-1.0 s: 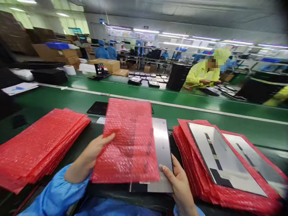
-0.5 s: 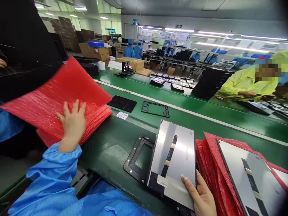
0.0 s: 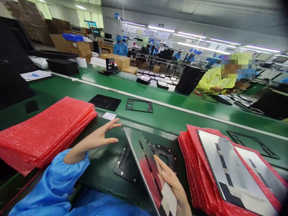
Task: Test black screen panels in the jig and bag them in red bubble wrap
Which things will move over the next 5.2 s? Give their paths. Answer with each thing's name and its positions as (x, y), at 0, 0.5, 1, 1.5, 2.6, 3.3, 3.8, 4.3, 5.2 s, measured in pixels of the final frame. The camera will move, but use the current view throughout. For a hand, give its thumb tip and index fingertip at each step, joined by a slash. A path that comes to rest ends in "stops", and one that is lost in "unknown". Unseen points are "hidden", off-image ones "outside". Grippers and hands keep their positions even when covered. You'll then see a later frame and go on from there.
black screen panel with silver back: (148, 174) (152, 151) (152, 152) (153, 152) hidden (151, 161) (150, 162) (150, 162) (146, 161)
black plastic frame: (140, 106) (140, 106) (135, 102) (134, 104) (152, 157) hidden hidden hidden hidden
left hand: (120, 141)/(123, 117) (143, 132)/(141, 137) (137, 104)/(132, 99) (125, 96)/(125, 100) (130, 144)/(132, 139) (134, 144)/(139, 138) (133, 150)/(133, 142) (131, 151)/(131, 141) (130, 148)/(131, 142)
right hand: (163, 172)/(156, 157) (186, 157)/(168, 149) (176, 159)/(173, 151) (177, 160)/(176, 151) unknown

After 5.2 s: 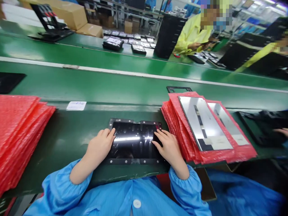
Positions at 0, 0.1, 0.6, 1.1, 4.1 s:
black screen panel with silver back: (134, 141) (135, 141) (133, 142) (134, 144) (71, 85)
left hand: (114, 136)/(114, 129) (113, 136)/(114, 129) (116, 151)/(115, 131) (117, 143)/(113, 128) (112, 115)/(112, 112)
right hand: (155, 140)/(154, 132) (155, 142)/(155, 131) (153, 150)/(154, 135) (134, 131)/(133, 127) (223, 132)/(228, 139)

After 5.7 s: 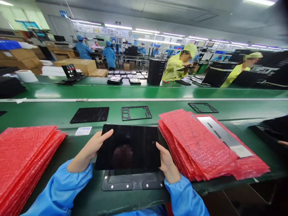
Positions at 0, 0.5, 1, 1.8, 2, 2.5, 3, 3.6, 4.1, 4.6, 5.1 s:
black screen panel with silver back: (128, 148) (135, 144) (136, 145) (148, 129) (151, 128) (137, 153) (138, 161) (138, 161) (138, 162) (135, 162) (134, 162)
black plastic frame: (136, 113) (134, 113) (129, 114) (130, 159) (134, 162) hidden hidden hidden hidden hidden hidden
left hand: (115, 131)/(115, 139) (126, 111)/(122, 110) (117, 109)/(118, 111) (110, 153)/(112, 145) (115, 155)/(117, 149) (107, 143)/(120, 146) (118, 157)/(116, 149) (117, 157)/(116, 149) (117, 159)/(115, 152) (115, 157)/(115, 151) (116, 175)/(115, 151)
right hand: (155, 143)/(147, 144) (155, 146)/(153, 141) (156, 146)/(154, 141) (163, 160)/(169, 143) (163, 159)/(171, 143) (158, 151)/(155, 148) (153, 158)/(158, 145) (152, 159)/(158, 146) (153, 159)/(159, 148) (153, 161)/(154, 152) (154, 172)/(154, 153)

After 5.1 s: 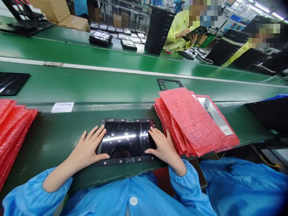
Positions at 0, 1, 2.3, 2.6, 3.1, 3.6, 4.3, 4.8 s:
black screen panel with silver back: (127, 140) (127, 147) (117, 135) (119, 139) (109, 123) (101, 85) (6, 94) (6, 94)
red bubble wrap bag: (189, 119) (189, 119) (189, 119) (189, 119) (189, 119) (189, 119) (189, 114) (159, 124)
left hand: (109, 152)/(106, 130) (104, 139)/(104, 127) (82, 130)/(85, 122) (98, 139)/(99, 130) (91, 134)/(93, 125) (91, 79)/(88, 83) (174, 117)/(175, 117) (153, 119)/(153, 115)
right hand: (146, 148)/(148, 131) (132, 126)/(132, 121) (150, 144)/(143, 138) (152, 147)/(145, 139) (153, 148)/(151, 135) (198, 165)/(194, 153) (194, 121)/(200, 118) (181, 129)/(182, 115)

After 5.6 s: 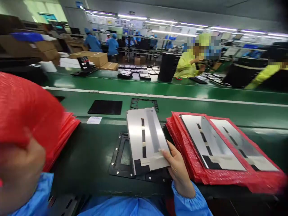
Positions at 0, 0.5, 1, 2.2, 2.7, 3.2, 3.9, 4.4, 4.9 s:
red bubble wrap bag: (74, 144) (9, 147) (50, 127) stops
black screen panel with silver back: (147, 140) (151, 145) (139, 171) (144, 139) (146, 139) (190, 130) (167, 137) (142, 153) (143, 155)
black plastic frame: (144, 104) (144, 104) (144, 104) (127, 105) (123, 110) (131, 143) (137, 157) hidden hidden
right hand: (163, 149)/(161, 138) (166, 150)/(166, 138) (158, 162)/(144, 161) (165, 146)/(162, 136) (167, 149)/(167, 136) (187, 158)/(204, 148) (187, 154)/(187, 144) (159, 155)/(167, 145) (159, 158)/(166, 146)

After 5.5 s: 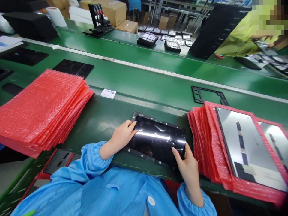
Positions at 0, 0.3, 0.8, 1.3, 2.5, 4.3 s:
black screen panel with silver back: (157, 139) (156, 139) (153, 139) (151, 137) (153, 130) (132, 82)
left hand: (136, 130)/(135, 122) (136, 130)/(135, 122) (135, 127)/(135, 121) (134, 142)/(137, 122) (124, 117)/(128, 111) (138, 73)/(134, 71)
right hand: (173, 148)/(184, 139) (173, 147)/(182, 139) (171, 146)/(176, 136) (169, 154)/(176, 137) (191, 145)/(194, 135) (278, 171)/(280, 175)

